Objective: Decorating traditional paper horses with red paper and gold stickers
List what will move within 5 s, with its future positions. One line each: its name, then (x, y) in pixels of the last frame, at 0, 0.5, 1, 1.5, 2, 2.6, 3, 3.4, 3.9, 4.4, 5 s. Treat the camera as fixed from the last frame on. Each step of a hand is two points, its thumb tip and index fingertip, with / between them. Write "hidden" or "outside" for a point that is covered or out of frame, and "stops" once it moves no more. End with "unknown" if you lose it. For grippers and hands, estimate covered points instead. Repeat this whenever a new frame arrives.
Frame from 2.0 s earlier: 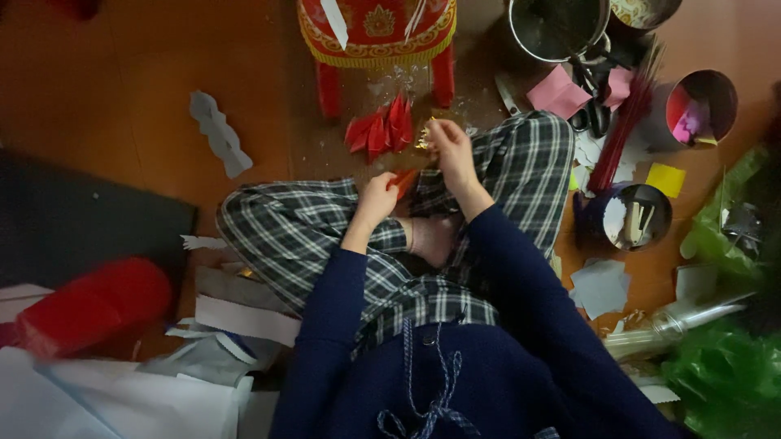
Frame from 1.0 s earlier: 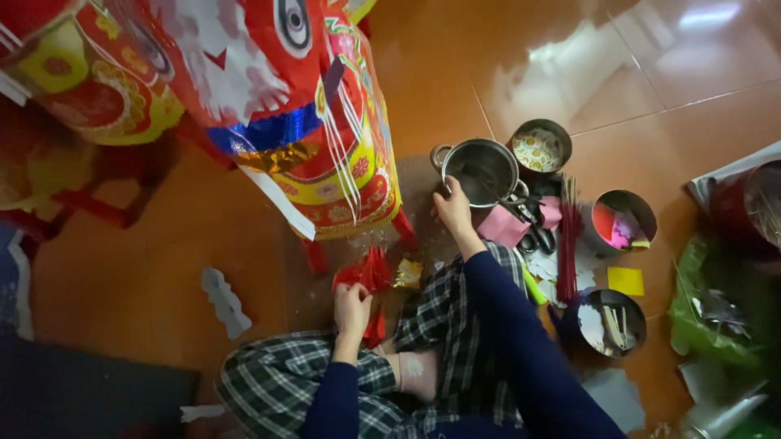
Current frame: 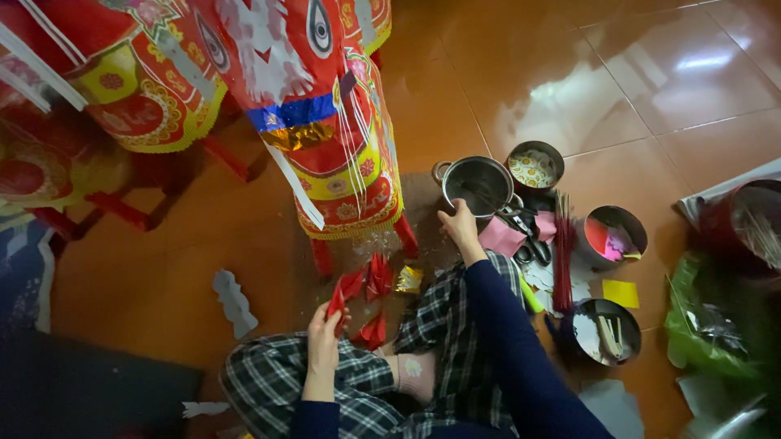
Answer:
folded red paper piece: (337, 301) (371, 308) (379, 329) (387, 354) (382, 312) (377, 307) (379, 309) (374, 326) (374, 301) (362, 297) (360, 289)
left hand: (338, 311)/(339, 301) (368, 315)/(366, 310) (384, 342)/(392, 336) (389, 358)/(397, 353) (373, 323)/(379, 320) (366, 313)/(372, 308) (366, 312)/(368, 322) (380, 334)/(390, 332) (365, 315)/(372, 310) (356, 307)/(364, 306) (356, 299)/(362, 295)
right hand: (439, 212)/(451, 202) (432, 244)/(435, 231) (376, 346)/(375, 342) (385, 352)/(384, 351) (422, 253)/(420, 238) (422, 212)/(433, 184) (456, 240)/(448, 221) (367, 332)/(367, 332) (398, 278)/(396, 274) (416, 283)/(416, 280) (395, 303)/(389, 285)

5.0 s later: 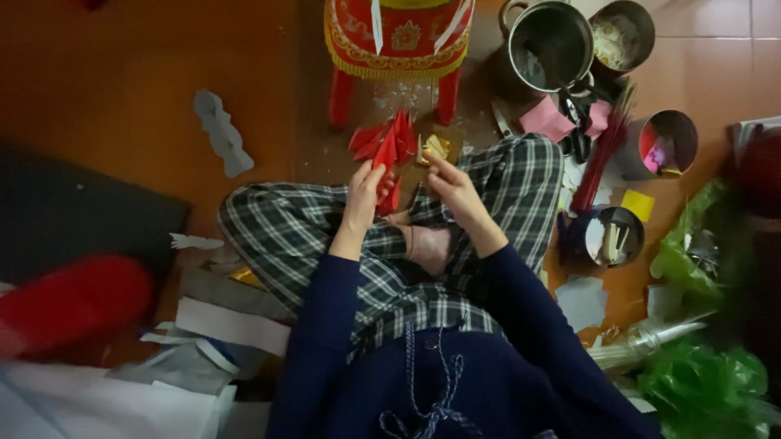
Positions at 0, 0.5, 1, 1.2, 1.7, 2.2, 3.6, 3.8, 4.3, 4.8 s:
folded red paper piece: (384, 154) (386, 170) (395, 163) (400, 164) (406, 184) (400, 197) hidden hidden hidden hidden
folded red paper piece: hidden hidden hidden hidden hidden (374, 138) (401, 194) (399, 203) (408, 210) (371, 155)
gold foil sticker strip: (420, 149) (393, 161) (397, 162) (401, 164) (410, 180) hidden hidden hidden hidden hidden
left hand: (385, 164)/(390, 161) (395, 178)/(390, 160) (396, 169)/(395, 174) (401, 174)/(401, 178) (407, 190)/(405, 185) (377, 153)/(362, 143) (394, 200)/(403, 195) (396, 209)/(405, 206) (393, 214)/(400, 208) (364, 166)/(369, 165)
right hand: (429, 178)/(425, 156) (398, 185)/(393, 156) (406, 172)/(412, 147) (401, 172)/(415, 134) (433, 154)/(449, 122) (506, 76)/(519, 63) (410, 214)/(400, 202) (409, 225)/(406, 218) (426, 231)/(422, 227) (445, 144)/(441, 137)

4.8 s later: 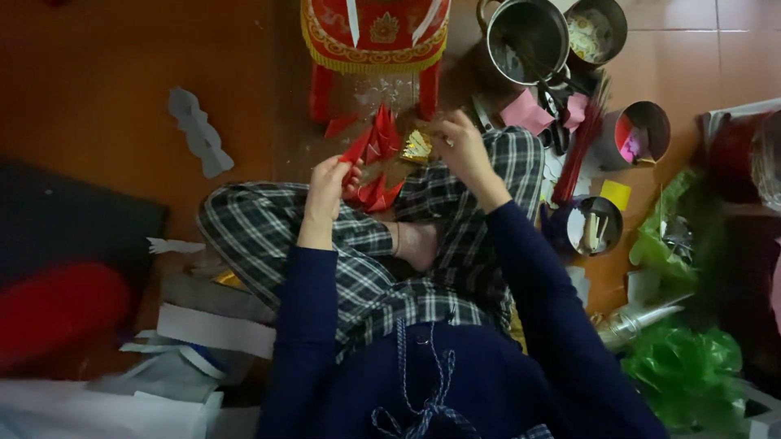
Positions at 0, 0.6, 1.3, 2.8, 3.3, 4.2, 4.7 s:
folded red paper piece: (358, 149) (360, 148) (378, 160) (392, 169) (391, 172) (376, 182) (376, 182)
folded red paper piece: (339, 126) (339, 126) (339, 126) (339, 126) (339, 126) (348, 125) (358, 123)
left hand: (351, 161)/(356, 159) (354, 157)/(360, 155) (379, 170)/(375, 154) (387, 173)/(387, 170) (384, 176)/(386, 175) (348, 129)/(338, 120) (372, 118)/(358, 119)
right hand: (432, 135)/(428, 128) (418, 149)/(421, 131) (396, 161)/(402, 154) (389, 170)/(405, 116) (398, 166)/(407, 117) (481, 78)/(490, 71) (478, 76)/(494, 58)

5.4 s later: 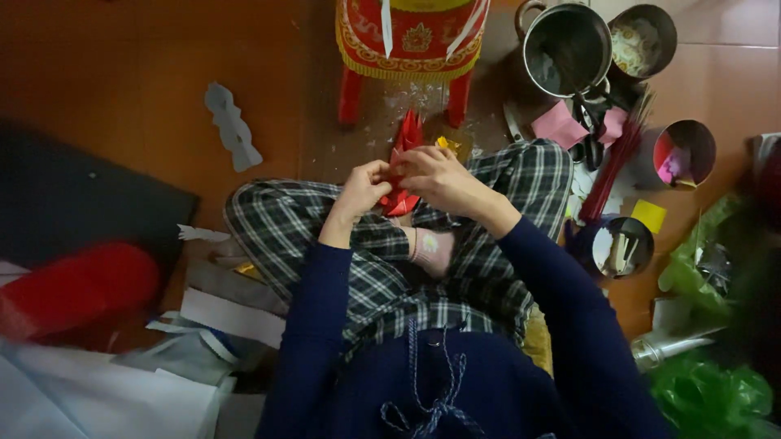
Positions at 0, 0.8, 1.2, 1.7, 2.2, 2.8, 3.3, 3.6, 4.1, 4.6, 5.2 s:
folded red paper piece: (393, 174) (389, 155) (389, 152) (405, 155) (410, 156) (409, 161) (413, 160) (412, 163) (377, 150) (358, 161) (358, 161)
left hand: (388, 189)/(400, 174) (384, 164)/(388, 159) (383, 163)/(392, 160) (407, 162)/(413, 160) (397, 165)/(400, 158) (406, 169)/(407, 163) (406, 168)/(407, 166) (409, 169)/(409, 166) (376, 157)/(366, 141) (403, 153)/(389, 139) (384, 152)/(381, 149)
right hand: (404, 190)/(401, 185) (451, 156)/(446, 152) (448, 156)/(447, 153) (427, 175)/(421, 158) (418, 165)/(419, 160) (411, 161)/(416, 157) (411, 161)/(446, 117) (423, 157)/(454, 116) (472, 122)/(480, 104) (509, 75)/(522, 64) (508, 99)/(526, 74)

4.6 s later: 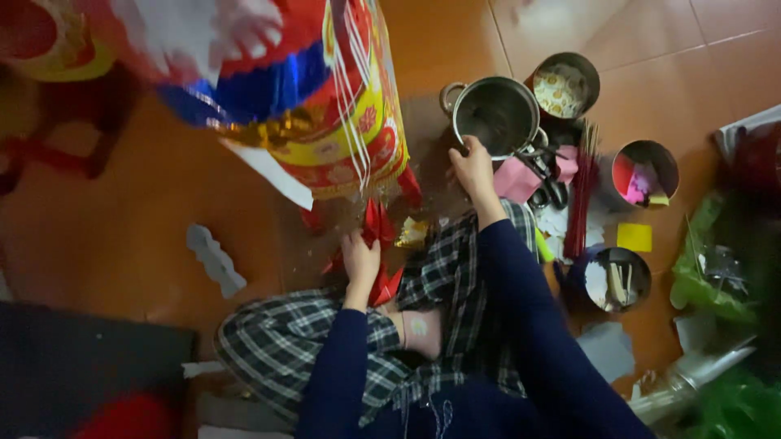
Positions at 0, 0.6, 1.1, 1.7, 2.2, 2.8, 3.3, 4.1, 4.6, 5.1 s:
folded red paper piece: hidden (367, 235) (357, 248) (368, 291) (378, 293) (373, 254) (370, 253) (367, 300) (354, 260) (355, 258)
left hand: (376, 241)/(360, 231) (358, 243)/(356, 240) (348, 258)/(346, 253) (376, 289)/(382, 285) (379, 299)/(385, 302) (367, 266)/(370, 262) (362, 264)/(365, 259) (376, 294)/(380, 283) (355, 268)/(363, 267) (355, 266)/(364, 268)
right hand: (451, 150)/(461, 137) (454, 175)/(464, 149) (458, 173)/(471, 151) (377, 308)/(371, 299) (376, 315)/(380, 309) (462, 163)/(477, 144) (428, 155)/(447, 118) (369, 302)/(373, 304) (422, 243)/(420, 236) (416, 245)/(418, 243)

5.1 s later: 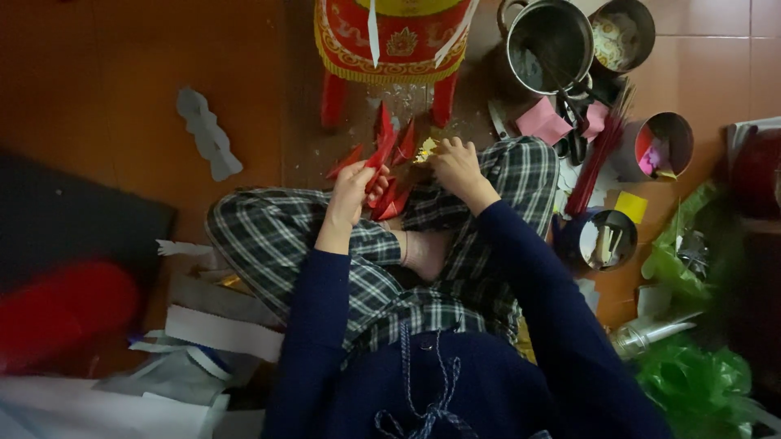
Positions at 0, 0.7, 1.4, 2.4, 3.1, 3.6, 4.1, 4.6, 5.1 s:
folded red paper piece: (379, 157) (390, 157) (396, 162) (394, 160) (404, 172) (410, 168) (415, 168) (411, 176) (404, 180)
gold foil sticker strip: hidden hidden (426, 163) (420, 168) (408, 166) (409, 167) (413, 168) (412, 169) (406, 175)
left hand: (377, 165)/(385, 170) (387, 167)/(397, 168) (395, 165)/(406, 160) (395, 168)/(404, 171) (404, 175)/(406, 168) (404, 174)/(406, 170) (409, 175)/(407, 174) (405, 181)/(405, 178) (391, 182)/(395, 177)
right hand: (434, 165)/(434, 164) (435, 158)/(434, 155) (441, 167)/(436, 147) (423, 172)/(425, 166) (410, 168)/(416, 165) (409, 170)/(439, 132) (410, 173)/(434, 130) (426, 162)/(446, 126) (418, 177)/(420, 139)

